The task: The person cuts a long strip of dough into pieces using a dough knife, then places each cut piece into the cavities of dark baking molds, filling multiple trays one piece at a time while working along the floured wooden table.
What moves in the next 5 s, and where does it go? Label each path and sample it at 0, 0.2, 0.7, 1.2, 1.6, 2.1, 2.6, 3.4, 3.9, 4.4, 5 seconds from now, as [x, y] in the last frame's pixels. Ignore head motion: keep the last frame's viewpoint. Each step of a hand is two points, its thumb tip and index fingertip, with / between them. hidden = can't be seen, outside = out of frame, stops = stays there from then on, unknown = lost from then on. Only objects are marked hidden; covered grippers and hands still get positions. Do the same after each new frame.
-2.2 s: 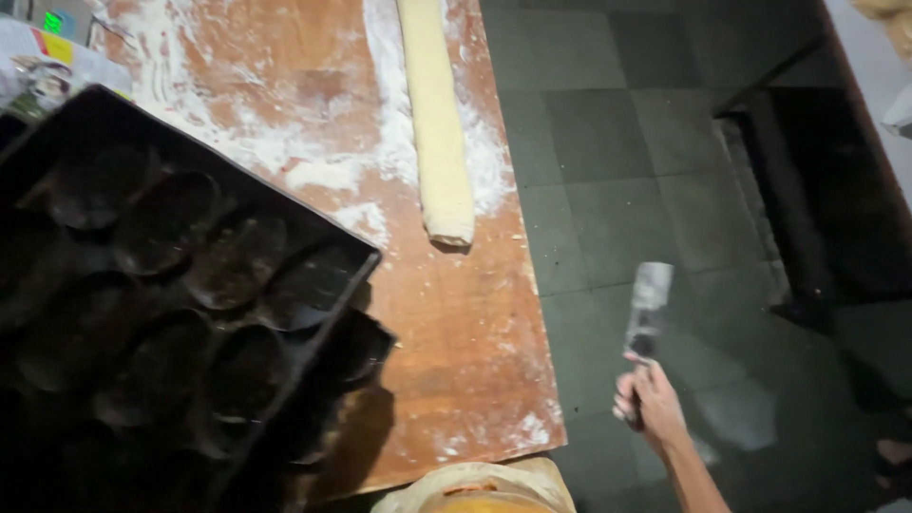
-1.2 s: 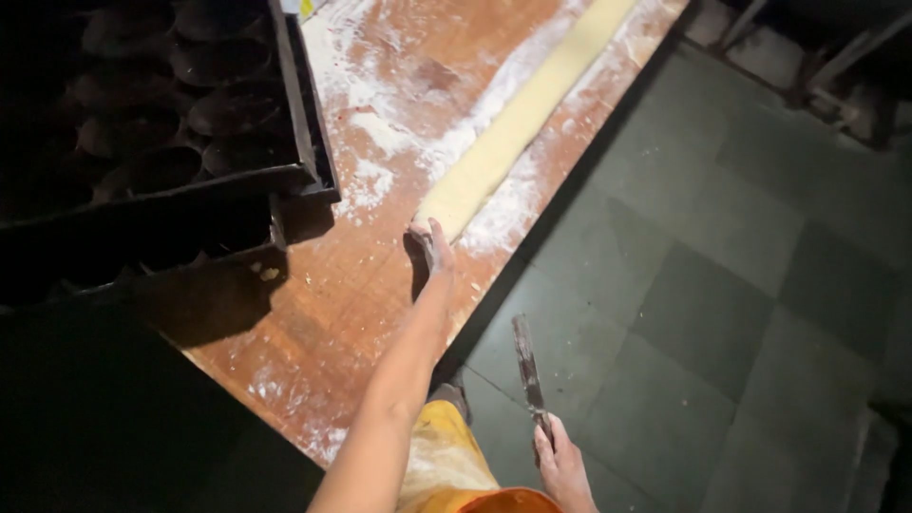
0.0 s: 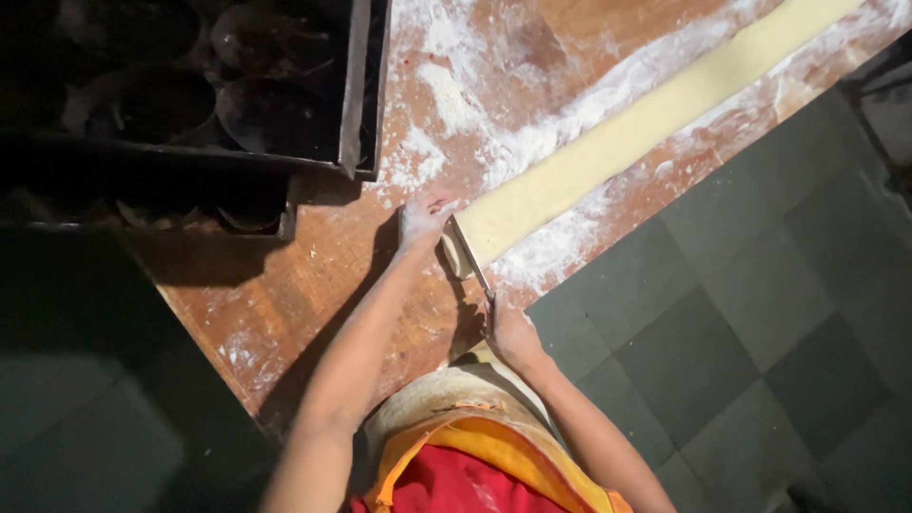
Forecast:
long metal dough knife: [473, 262] [473, 267] [461, 266] [487, 250] [455, 252] [480, 258] [435, 230] [440, 208] [507, 153] [528, 220] [475, 237]
folded dough slice: hidden hidden [443, 254] [434, 259] [435, 252] [438, 251] [436, 267] [402, 266] [269, 113] [270, 105] [265, 95]
left hand: [457, 204]/[450, 195] [456, 206]/[452, 200] [436, 214]/[425, 206] [439, 233]/[426, 218] [437, 247]/[416, 227] [428, 257]/[421, 231] [429, 279]/[428, 250] [394, 280]/[400, 266] [247, 126]/[271, 93] [268, 123]/[279, 88] [327, 132]/[323, 94]
right hand: [486, 310]/[496, 300] [486, 306]/[494, 303] [480, 311]/[488, 301] [483, 297]/[490, 299] [468, 293]/[475, 290] [478, 313]/[492, 310] [437, 295]/[452, 262] [412, 286]/[428, 254] [458, 233]/[474, 214] [509, 277]/[512, 279] [489, 291]/[496, 278]

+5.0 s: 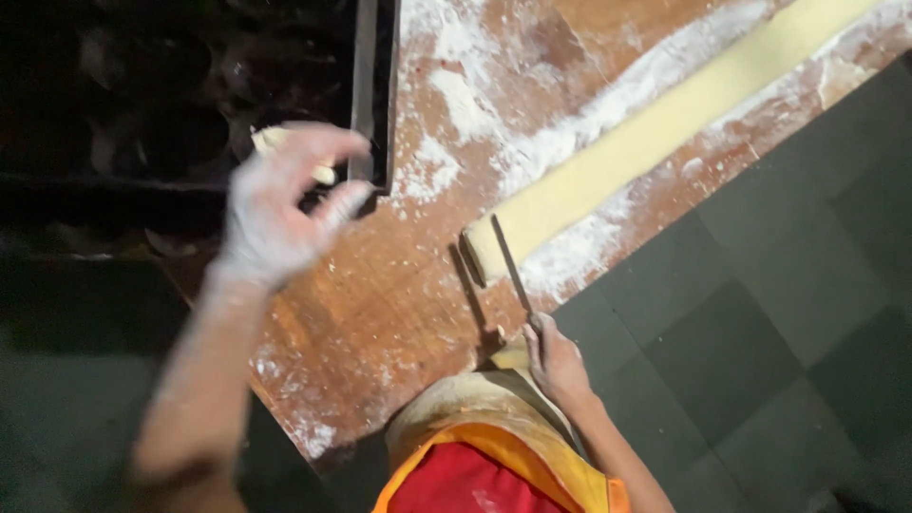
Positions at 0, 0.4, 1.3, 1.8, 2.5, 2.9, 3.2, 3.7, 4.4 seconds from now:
long metal dough knife: [513, 274] [500, 268] [500, 274] [489, 272] [482, 272] [449, 254] [471, 253] outside [532, 93]
folded dough slice: hidden hidden [488, 269] [480, 271] [451, 301] [455, 299] [465, 309] [332, 57] [317, 65]
left hand: [370, 195]/[366, 158] [473, 277]/[461, 254] [486, 221]/[480, 215] [472, 243]/[459, 227] [429, 313]/[442, 291] [440, 316]/[445, 284] [451, 325]/[461, 298] [285, 79]/[302, 37] [301, 88]/[300, 31]
right hand: [530, 331]/[536, 316] [517, 319]/[524, 311] [513, 315]/[522, 311] [501, 309]/[503, 312] [499, 323]/[516, 324] [455, 323]/[469, 291] [466, 323]/[473, 296] [344, 78]/[350, 35] [531, 176]/[534, 174]

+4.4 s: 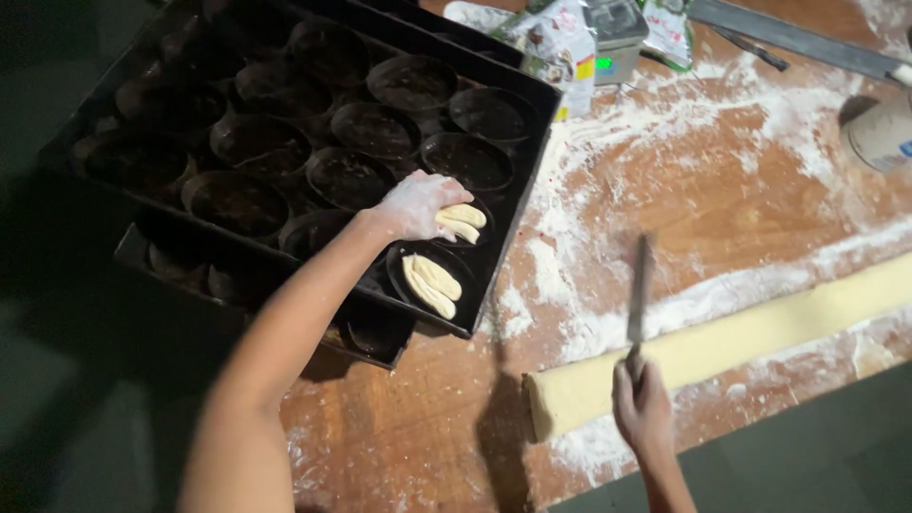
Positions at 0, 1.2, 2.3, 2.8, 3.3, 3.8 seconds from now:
long metal dough knife: [637, 302] [623, 446] [566, 438] [559, 433] [552, 429] [546, 438]
folded dough slice: [459, 221] [445, 202] [450, 225] stops
left hand: [451, 240]/[466, 201] [427, 219]/[441, 180] [552, 379]/[544, 359] [551, 375]/[546, 364] [550, 378]/[543, 363] [531, 413]/[522, 389]
right hand: [621, 371]/[623, 369] [611, 512]/[609, 500] [576, 494]/[581, 479] [570, 486]/[580, 487] [557, 480]/[562, 475] [552, 483]/[552, 496]

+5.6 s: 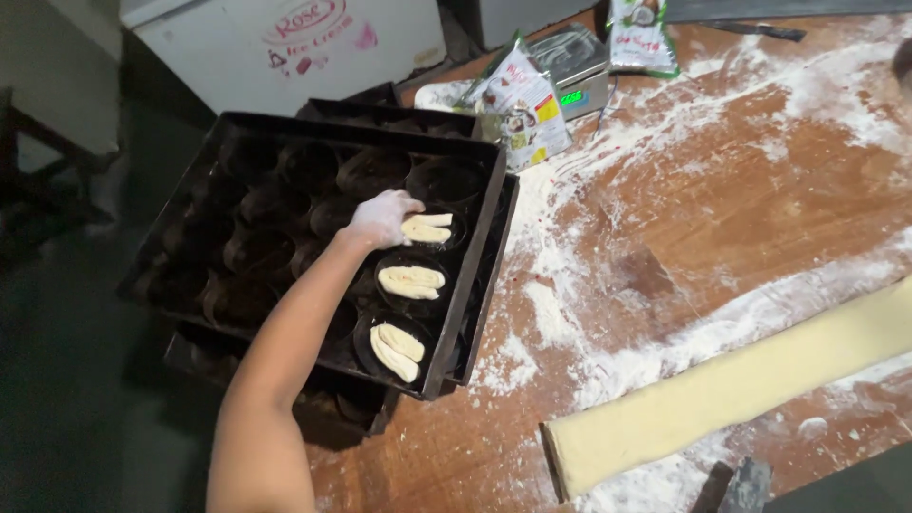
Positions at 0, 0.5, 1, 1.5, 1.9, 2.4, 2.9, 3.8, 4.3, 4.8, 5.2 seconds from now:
long metal dough knife: hidden hidden hidden [578, 463] [577, 475] [574, 476] [564, 482] [601, 426] [598, 435] [596, 443] [594, 451]
folded dough slice: [426, 228] [425, 234] [406, 230] stops
folded dough slice: hidden hidden hidden hidden [555, 473] [548, 470] [541, 478] [449, 292] [447, 178] [424, 178] [424, 178]
left hand: [411, 246]/[420, 210] [429, 248]/[439, 217] [429, 264]/[426, 252] [552, 432]/[551, 409] [562, 409]/[560, 401] [561, 418]/[557, 407] [550, 452]/[537, 424] [454, 258]/[464, 240] [432, 175]/[431, 167] [417, 209]/[420, 196] [556, 415]/[553, 390]

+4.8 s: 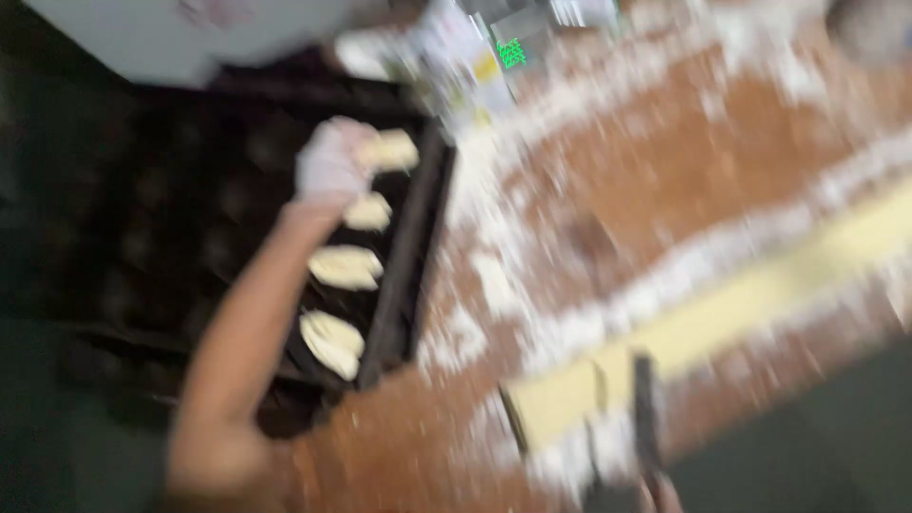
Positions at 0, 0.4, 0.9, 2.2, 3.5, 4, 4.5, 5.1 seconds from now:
long metal dough knife: [564, 407] [562, 415] [551, 425] [542, 420] hidden hidden hidden [563, 401]
folded dough slice: hidden hidden [532, 414] [513, 428] [267, 243] [283, 257] [300, 290] [265, 272]
left hand: [373, 165]/[376, 149] [525, 385]/[522, 359] [545, 361]/[536, 351] [518, 411]/[499, 382] [243, 230]/[248, 215] [252, 269]/[270, 238] [289, 310]/[303, 271] [534, 362]/[531, 340]

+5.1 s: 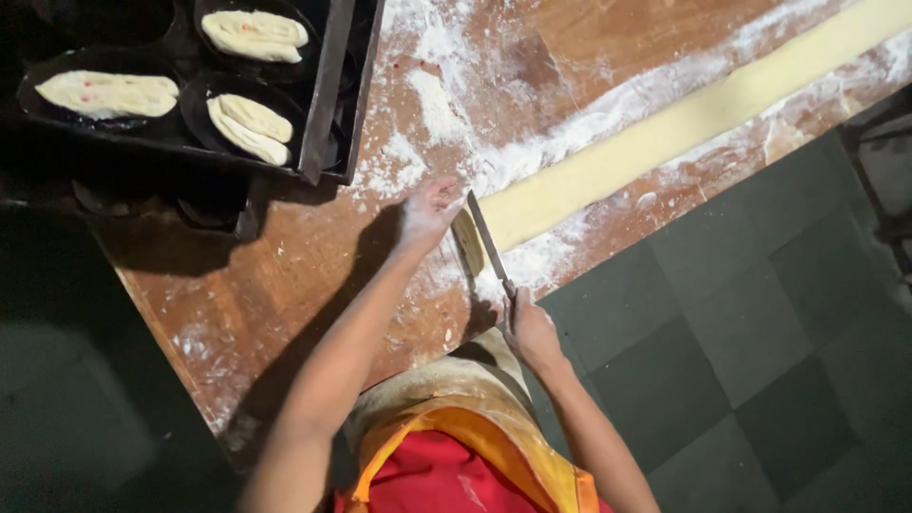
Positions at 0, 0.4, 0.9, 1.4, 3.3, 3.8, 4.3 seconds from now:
long metal dough knife: [489, 245] [487, 248] [481, 251] [469, 254] hidden hidden hidden
folded dough slice: hidden [468, 244] [469, 246] [454, 245] [125, 10] [116, 1] [115, 26]
left hand: [461, 207]/[458, 186] [478, 196]/[469, 188] [473, 205]/[468, 195] [454, 220]/[433, 196] [89, 33]/outside [92, 19]/outside [65, 15]/outside
right hand: [506, 302]/[518, 299] [499, 298]/[511, 297] [492, 299]/[503, 298] [474, 305]/[473, 313] unknown

